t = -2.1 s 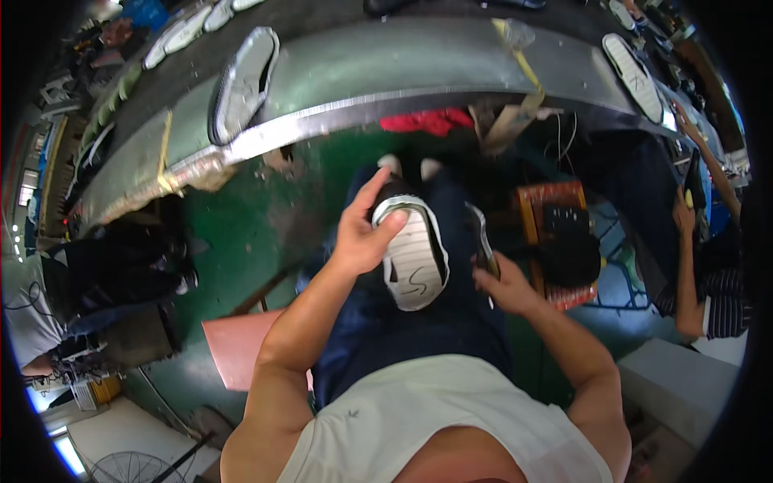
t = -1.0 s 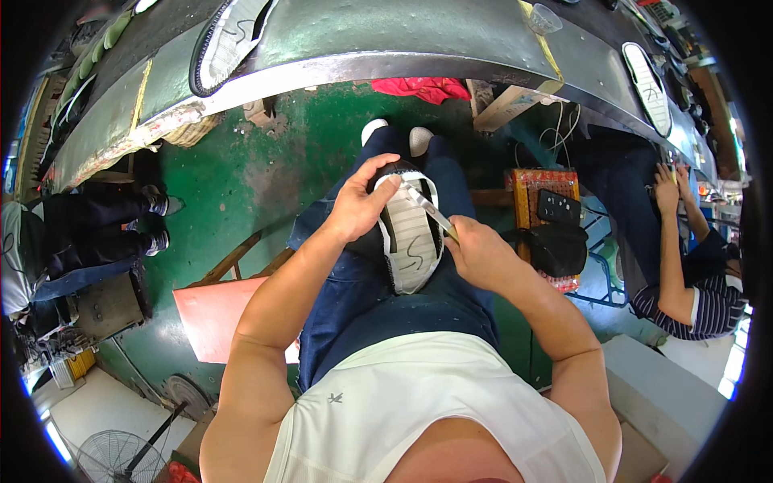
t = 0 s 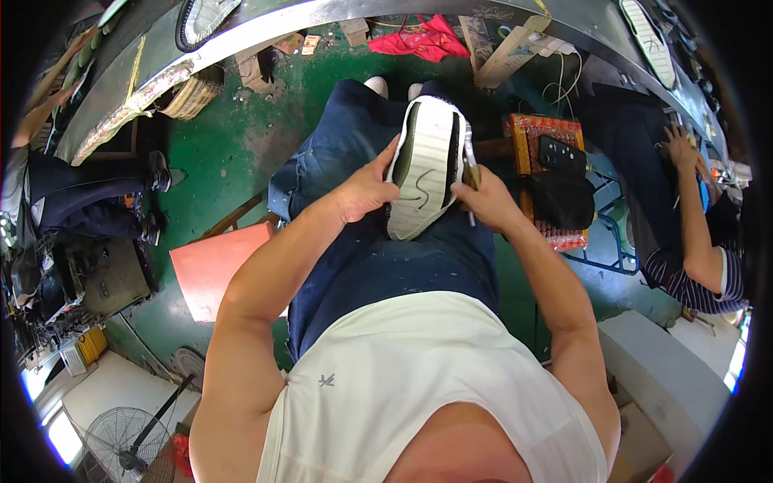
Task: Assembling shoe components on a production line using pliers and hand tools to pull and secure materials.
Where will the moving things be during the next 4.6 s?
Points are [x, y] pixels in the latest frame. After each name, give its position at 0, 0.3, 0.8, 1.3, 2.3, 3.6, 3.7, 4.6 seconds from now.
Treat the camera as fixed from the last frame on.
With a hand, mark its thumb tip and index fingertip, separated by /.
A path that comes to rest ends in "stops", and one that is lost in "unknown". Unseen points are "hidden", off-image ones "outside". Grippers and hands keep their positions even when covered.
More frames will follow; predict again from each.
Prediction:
metal lasting pliers with brass-colored handles: [471, 167] [454, 203] [430, 202] [445, 154] [472, 136] [451, 173] [456, 168] [442, 166]
left hand: [399, 197]/[407, 149] [405, 215]/[399, 160] [382, 155]/[389, 152] [404, 166]/[399, 139] [412, 182]/[411, 142] [410, 170]/[405, 169] [411, 172]/[404, 170] [410, 150]/[409, 116]
right hand: [454, 196]/[459, 187] [478, 225]/[472, 201] [440, 225]/[446, 212] [465, 174]/[468, 162] [475, 158]/[478, 173] [470, 203]/[465, 176] [475, 199]/[478, 192] [440, 192]/[440, 196]

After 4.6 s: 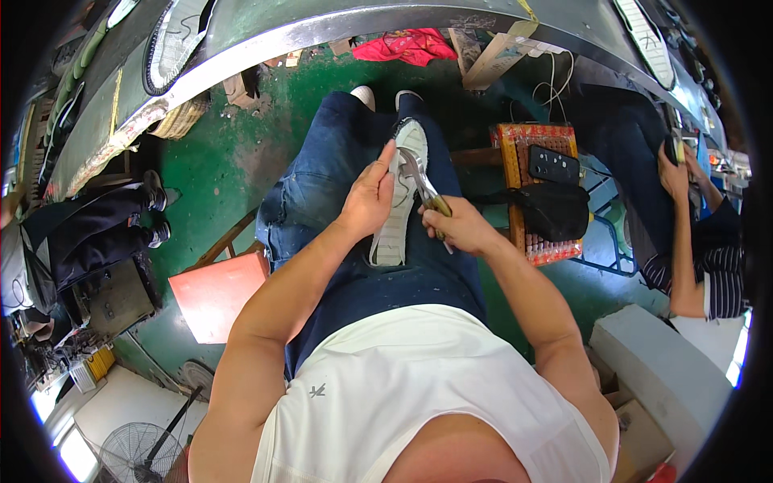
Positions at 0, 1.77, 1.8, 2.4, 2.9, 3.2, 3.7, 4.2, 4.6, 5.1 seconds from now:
metal lasting pliers with brass-colored handles: [426, 191] [407, 225] [409, 224] [428, 244] [435, 255] [447, 223] [548, 77] [570, 3] [576, 6] [576, 7]
black shoe on a green last with white insole: [400, 193] [392, 196] [394, 195] [408, 199] [409, 196] [409, 199] [395, 61] outside stops
black shoe on a green last with white insole: [176, 42] [176, 42] [176, 42] [176, 42] [176, 42] [176, 42] [176, 42] [176, 42] [176, 42] outside
left hand: [392, 178]/[389, 142] [398, 180]/[392, 165] [398, 178]/[393, 164] [406, 210]/[388, 171] [405, 218]/[379, 177] [405, 244]/[375, 196] [339, 120]/[342, 76] outside outside outside
right hand: [425, 218]/[425, 220] [430, 243]/[433, 231] [429, 243]/[432, 231] [454, 265]/[454, 253] [455, 271]/[459, 261] [456, 255]/[465, 258] [551, 104]/[563, 89] [573, 12]/[588, 18] [581, 18]/[595, 20] [580, 16]/[594, 18]

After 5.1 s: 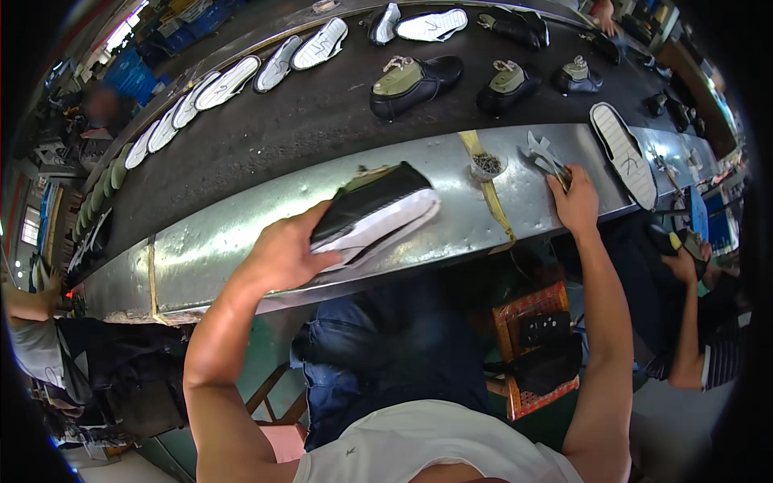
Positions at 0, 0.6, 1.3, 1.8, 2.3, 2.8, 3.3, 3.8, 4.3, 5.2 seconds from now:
metal lasting pliers with brass-colored handles: [550, 162] [554, 168] [559, 174] stops
black shoe on a green last with white insole: [415, 86] [415, 86] [415, 86] [415, 86] [436, 81] [300, 105] [162, 357] [169, 395] [163, 380] [350, 85]
black shoe on a last with grayish insole: [278, 63] [278, 63] [287, 58] [290, 54] [178, 222] [166, 261] stops
black shoe on a last with white insole: [319, 43] [319, 43] [319, 43] [320, 52] [207, 227] [197, 250] stops
left hand: [330, 260]/[316, 207] [376, 87]/[375, 104] [303, 70]/[282, 73] [303, 69]/[283, 76] [179, 273]/[169, 276] [204, 303]/[167, 265] [182, 357]/[153, 294] [219, 394]/[196, 365] [211, 378]/[203, 353] [327, 262]/[313, 221]
right hand: [553, 178]/[568, 168] [555, 183]/[571, 174] [561, 190]/[575, 180] [558, 187]/[570, 157] [397, 85]/[458, 67] [356, 40]/[342, 61] [174, 338]/[163, 289] [201, 379]/[169, 331] [203, 361]/[181, 329] [372, 71]/[395, 53]

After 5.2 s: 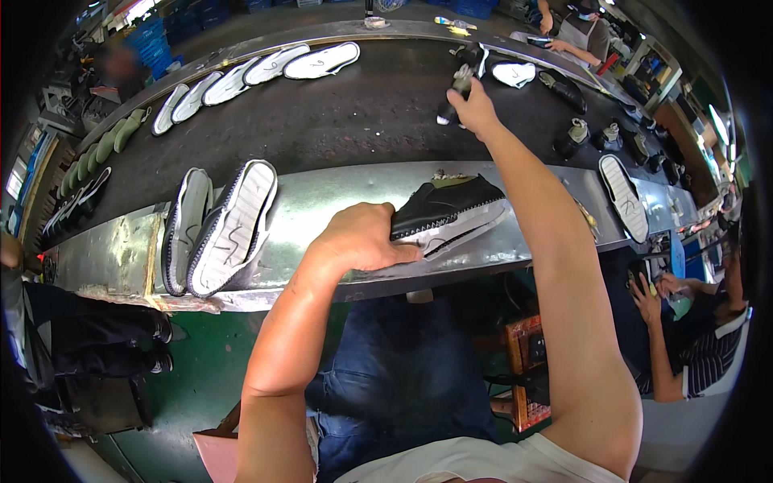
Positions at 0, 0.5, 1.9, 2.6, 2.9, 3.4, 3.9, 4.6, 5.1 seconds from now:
metal lasting pliers with brass-colored handles: [585, 214] [556, 193] [432, 420] [415, 388] [410, 392] [397, 372] [437, 404] [464, 418] [445, 414]
black shoe on a green last with white insole: [455, 97] [479, 147] [479, 147] [479, 147] [479, 147] [479, 147] [479, 147] hidden hidden
black shoe on a green last with white insole: [437, 220] [431, 339] [390, 421] [387, 404] [389, 406] [387, 402] [405, 402] [441, 398] [426, 388]
left hand: [409, 251]/[388, 212] [389, 398]/[367, 353] [364, 410]/[378, 356] [374, 366]/[370, 343] [373, 367]/[371, 345] [370, 369]/[367, 342] [391, 418]/[384, 388] [431, 428]/[422, 386] [392, 384]/[399, 382]
right hand: [449, 91]/[466, 81] [553, 200]/[564, 192] [434, 428]/[426, 425] [422, 399]/[425, 397] [418, 404]/[430, 398] [407, 385]/[419, 383] [428, 416]/[430, 404] [480, 423]/[472, 401] [454, 429]/[454, 416]

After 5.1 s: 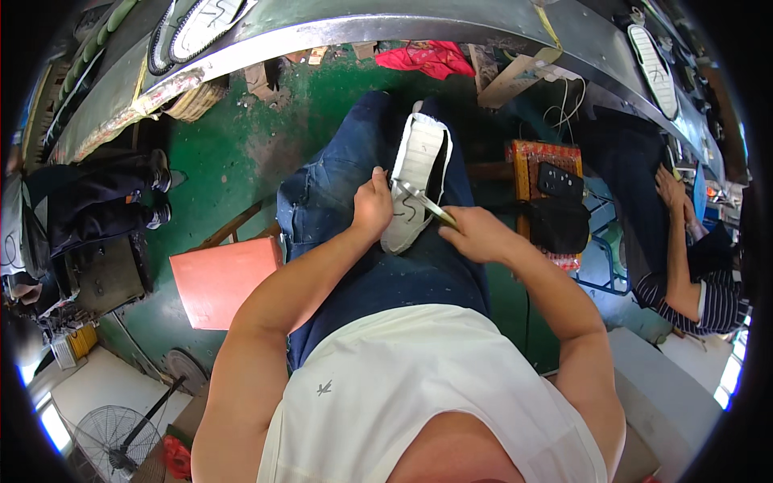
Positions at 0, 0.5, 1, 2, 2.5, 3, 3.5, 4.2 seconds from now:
metal lasting pliers with brass-colored handles: [431, 205] [446, 179] [438, 165] [477, 209] [455, 177] [451, 186] [462, 201] [456, 216]
left hand: [376, 169]/[388, 177] [406, 184]/[408, 152] [402, 199]/[383, 171] [432, 182]/[413, 149] [417, 168]/[404, 171] [422, 156]/[422, 148] [434, 156]/[431, 155] [440, 163]/[424, 159]
right hand: [441, 234]/[444, 219] [458, 212]/[467, 214] [447, 187]/[455, 195] [477, 240]/[477, 233] [468, 202]/[473, 208] [451, 205]/[460, 204] [464, 211]/[450, 220] [474, 238]/[472, 227]

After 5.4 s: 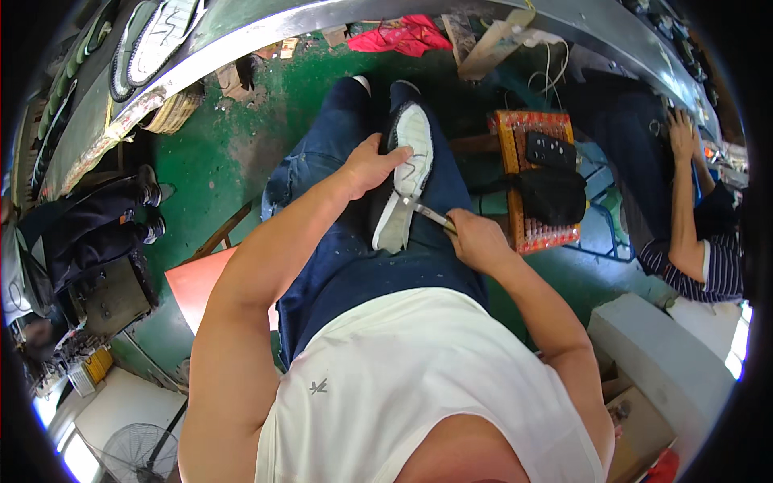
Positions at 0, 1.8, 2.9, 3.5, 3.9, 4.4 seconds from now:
metal lasting pliers with brass-colored handles: [429, 214] [449, 187] [456, 186] [412, 186] [400, 162] [400, 130]
black shoe on a green last with white insole: [402, 178] outside outside hidden hidden hidden
black shoe on a last with white insole: [163, 36] [163, 36] [314, 123] [379, 190] [377, 182] [377, 175]
left hand: [408, 152]/[390, 139] outside [299, 77]/[282, 27] [365, 154]/[364, 119] [357, 141]/[359, 115] [360, 139]/[361, 111]
right hand: [449, 232]/[454, 223] [458, 194]/[446, 212] [449, 209]/[448, 207] [417, 202]/[412, 215] [411, 184]/[416, 174] [403, 167]/[413, 166]

